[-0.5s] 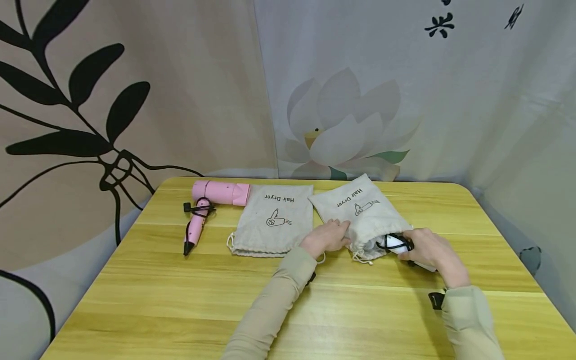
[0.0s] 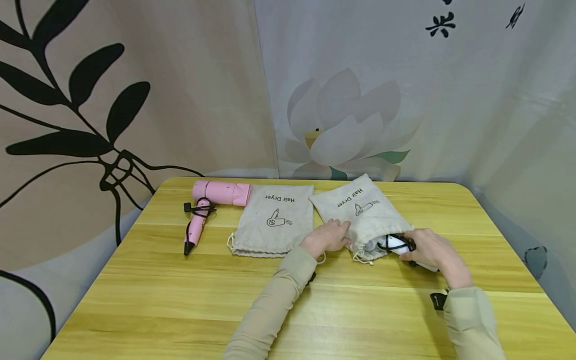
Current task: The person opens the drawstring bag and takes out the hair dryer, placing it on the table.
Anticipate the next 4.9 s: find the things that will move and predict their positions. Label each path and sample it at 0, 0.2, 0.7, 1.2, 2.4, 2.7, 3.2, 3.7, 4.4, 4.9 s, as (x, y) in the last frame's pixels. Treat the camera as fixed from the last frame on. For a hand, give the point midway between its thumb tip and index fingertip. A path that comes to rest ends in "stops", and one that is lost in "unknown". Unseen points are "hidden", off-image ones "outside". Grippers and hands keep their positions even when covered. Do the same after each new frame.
white hair dryer: (387, 244) (388, 244) (385, 244) (384, 246) (383, 249) (382, 249) (384, 250) (387, 253) (392, 260) (395, 262)
beige drawstring bag: (362, 216) (362, 216) (362, 215) (361, 215) (359, 214) (359, 214) (358, 214) (358, 214) (356, 210) (350, 207)
left hand: (345, 231) (345, 231) (345, 232) (344, 232) (342, 232) (348, 233) (349, 231) (349, 228) (347, 221) (341, 220)
right hand: (394, 248) (394, 248) (397, 250) (400, 252) (402, 253) (400, 254) (402, 254) (407, 258) (414, 265) (419, 267)

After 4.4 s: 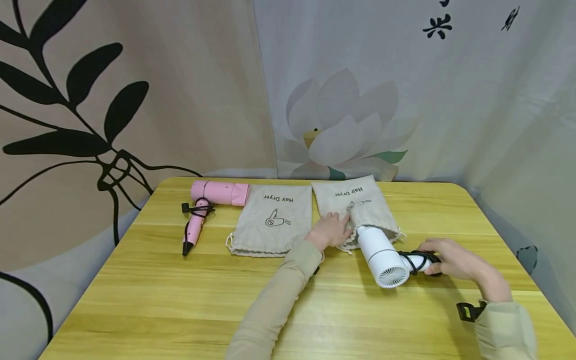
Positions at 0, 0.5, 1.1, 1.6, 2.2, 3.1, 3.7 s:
white hair dryer: (390, 259) (393, 261) (387, 238) (395, 231) (390, 213) (411, 201) (418, 203)
left hand: (346, 220) (340, 220) (345, 227) (345, 231) (341, 239) stops
right hand: (412, 264) (417, 266) (410, 251) (413, 249) (408, 236) (411, 229) (415, 228)

